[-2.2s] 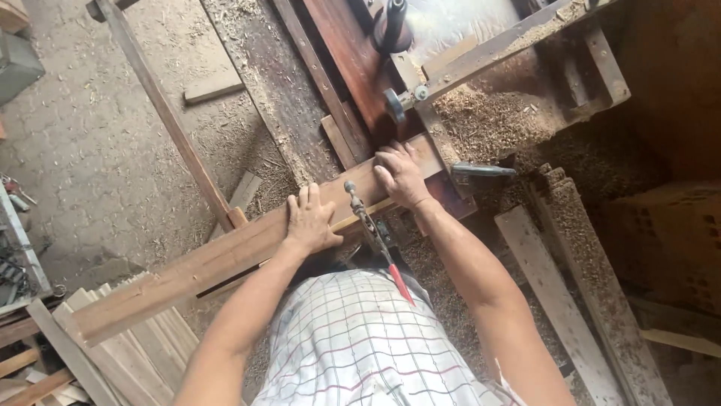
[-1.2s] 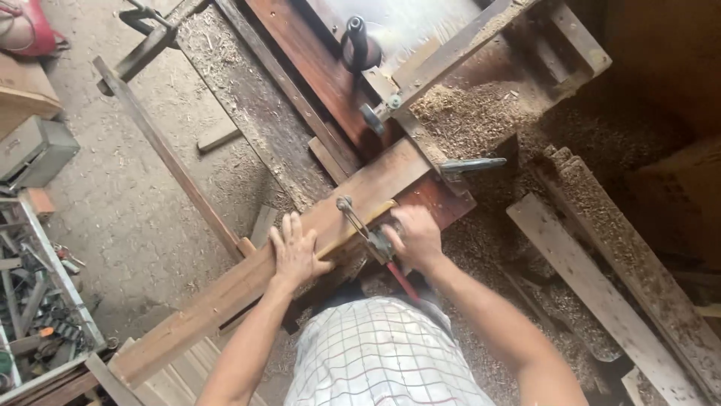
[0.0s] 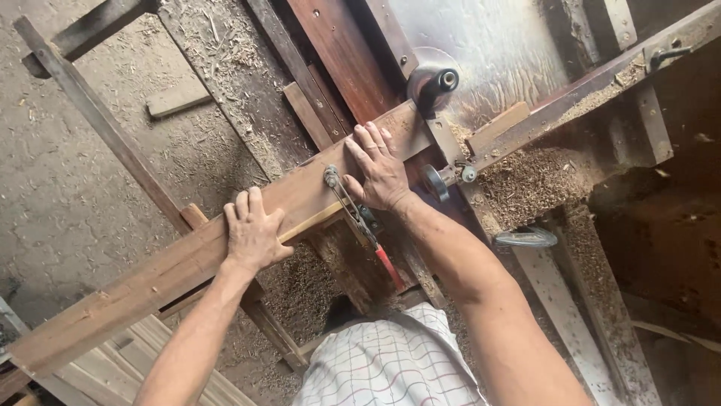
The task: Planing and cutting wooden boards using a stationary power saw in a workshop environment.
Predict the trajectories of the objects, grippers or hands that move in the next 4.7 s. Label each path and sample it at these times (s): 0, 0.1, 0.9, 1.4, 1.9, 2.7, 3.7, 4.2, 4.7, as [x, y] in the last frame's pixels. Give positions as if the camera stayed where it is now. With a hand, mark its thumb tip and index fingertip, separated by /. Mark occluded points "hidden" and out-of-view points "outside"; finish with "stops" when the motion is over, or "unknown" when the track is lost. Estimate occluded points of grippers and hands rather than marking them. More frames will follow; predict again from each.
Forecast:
reddish-brown wooden board: [225, 239] [220, 237] [225, 216] [225, 210] [222, 203] [181, 197] [199, 239] outside outside
wooden sliding carriage: [248, 101] [243, 99] [238, 82] [237, 76] [234, 69] [252, 60] [244, 94] [288, 168] [294, 166]
red-handled toggle clamp: [363, 226] [363, 226] [363, 226] [363, 226] [363, 226] [363, 226] [366, 229] [428, 332] [431, 331]
left hand: [292, 252]/[276, 222] [291, 250]/[273, 221] [283, 235]/[269, 207] [280, 230]/[268, 202] [276, 226]/[262, 198] [283, 183]/[256, 152] [208, 225]/[181, 230] outside outside
right hand: [344, 176]/[349, 135] [344, 175]/[347, 133] [338, 162]/[341, 121] [336, 157]/[338, 115] [332, 151]/[335, 109] [325, 126]/[335, 98] [393, 291]/[385, 262] [454, 391]/[452, 365] outside

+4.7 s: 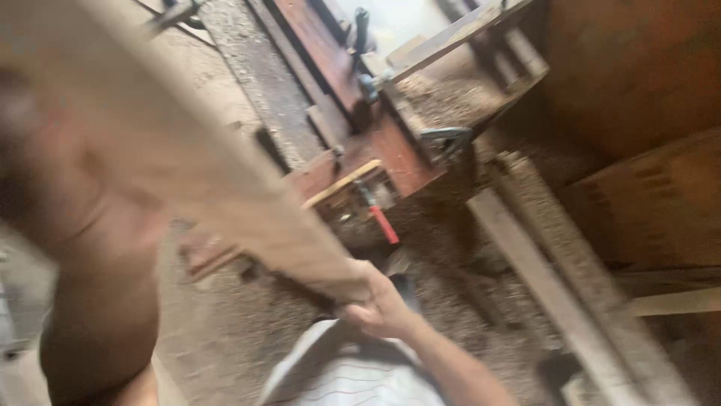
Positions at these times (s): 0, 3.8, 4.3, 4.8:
reddish-brown wooden board: [169, 147] [372, 114] [364, 103] [367, 92]
left hand: [71, 41]/[116, 99] [313, 21]/[304, 29] [310, 21]/[294, 28] [369, 72]/[346, 83]

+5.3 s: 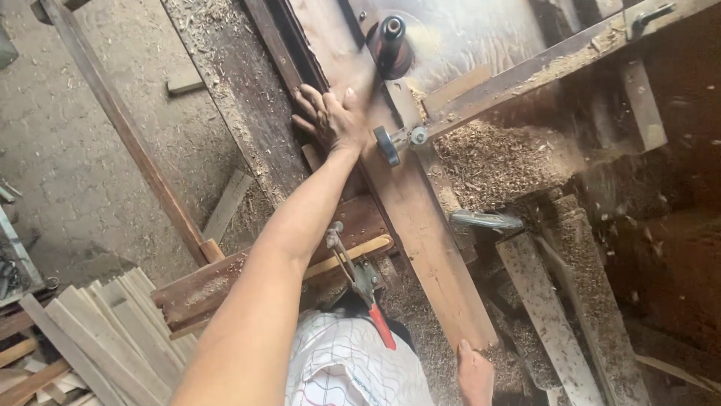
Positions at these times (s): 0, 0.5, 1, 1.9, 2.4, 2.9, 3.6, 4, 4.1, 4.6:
reddish-brown wooden board: [363, 101] [361, 98] [355, 88] [353, 88] [353, 78] [347, 69] [337, 64] [347, 73] stops
left hand: [350, 91]/[328, 98] [331, 57]/[328, 64] [309, 22]/[303, 27] [358, 114]/[337, 122] [339, 65]/[320, 75] [316, 25]/[301, 35] [358, 131]/[347, 140] [361, 135]/[355, 146] [360, 129]/[354, 141] [357, 113]/[353, 125]
right hand: [462, 343]/[461, 365] [453, 319]/[445, 342] [439, 280]/[430, 306] [421, 277]/[417, 298] [406, 239]/[400, 259] [385, 196]/[381, 218] [381, 190]/[373, 202] [442, 239]/[454, 226] [461, 246]/[494, 232] [465, 239]/[524, 238]

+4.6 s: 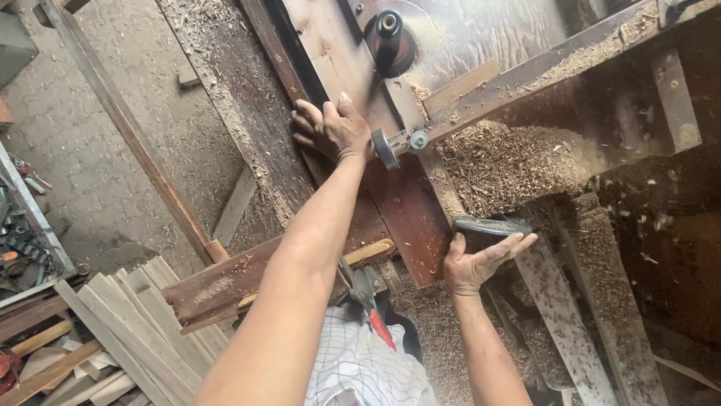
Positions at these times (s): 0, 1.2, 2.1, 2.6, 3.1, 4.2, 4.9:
reddish-brown wooden board: [332, 45] [343, 22] outside hidden hidden hidden hidden
pale wooden board: [563, 327] [563, 327] [563, 327] [563, 327] [563, 327] [563, 327] [525, 318]
left hand: [343, 94]/[342, 106] [317, 3]/[311, 16] outside [323, 95]/[307, 97] [324, 261]/[312, 230] [453, 223]/[465, 211] [456, 267]/[467, 250]
right hand: [459, 233]/[523, 234] [463, 209]/[531, 206] [468, 211]/[532, 212] [458, 205]/[524, 210] [439, 269]/[466, 254] [295, 304]/[293, 300] [327, 312]/[326, 305]

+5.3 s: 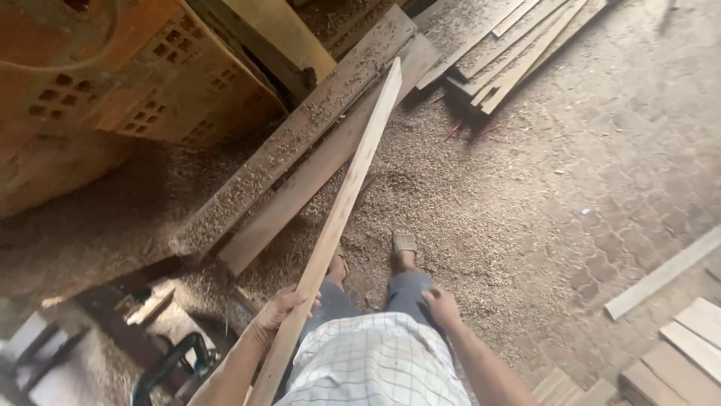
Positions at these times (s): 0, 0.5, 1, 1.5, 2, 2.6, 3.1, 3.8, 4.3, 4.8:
pale wooden board: [329, 239] outside outside outside outside outside outside outside outside outside
red-handled toggle clamp: [206, 385] [206, 385] [206, 385] [206, 385] [206, 385] [206, 385] [206, 385] [206, 385] [203, 371] [193, 390]
left hand: [305, 300]/[315, 297] [313, 401]/[305, 384] [353, 405]/outside outside outside outside outside outside outside outside
right hand: [421, 294]/[428, 291] [368, 352]/[349, 311] [417, 352]/[424, 348] outside outside outside outside [167, 353]/[158, 352] [241, 356]/[237, 346] [217, 375]/[232, 369]

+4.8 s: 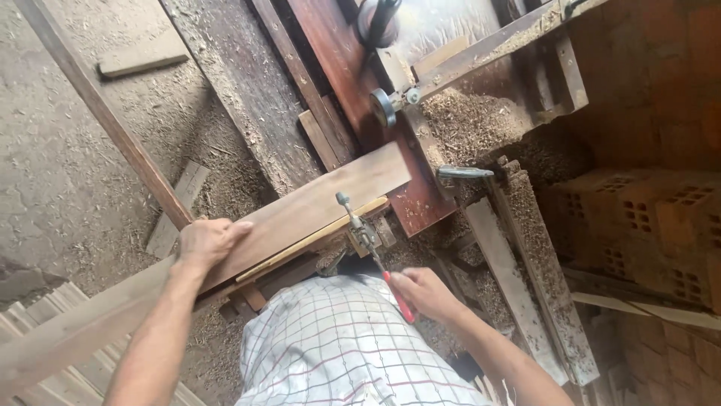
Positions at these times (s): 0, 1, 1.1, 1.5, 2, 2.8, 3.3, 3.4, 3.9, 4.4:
pale wooden board: [197, 274] [247, 258] [253, 254] [261, 254] [246, 245] [201, 178] [194, 147] [194, 141] [196, 130] [195, 124]
wooden sliding carriage: [254, 96] [254, 96] [254, 96] [254, 96] [272, 83] [231, 33] [226, 25] [224, 20] [219, 7] [221, 3]
red-handled toggle clamp: [367, 241] [372, 249] [372, 249] [359, 241] [352, 233] [325, 201] stops
left hand: [251, 227]/[223, 245] [336, 247]/[321, 217] [337, 245]/[322, 215] [336, 246]/[322, 214] [328, 244]/[310, 210] [258, 204]/[243, 174] [252, 181]/[235, 154] [251, 177]/[234, 151] [252, 171]/[233, 146] [247, 166]/[231, 140]
right hand: [393, 279]/[398, 294] [362, 197]/[366, 175] [364, 232]/[369, 201] [377, 290]/[383, 265] [375, 254]/[382, 246] [317, 126]/[320, 91] [309, 103]/[312, 68] [308, 99]/[311, 65] [307, 89]/[309, 57] [306, 86]/[308, 56]

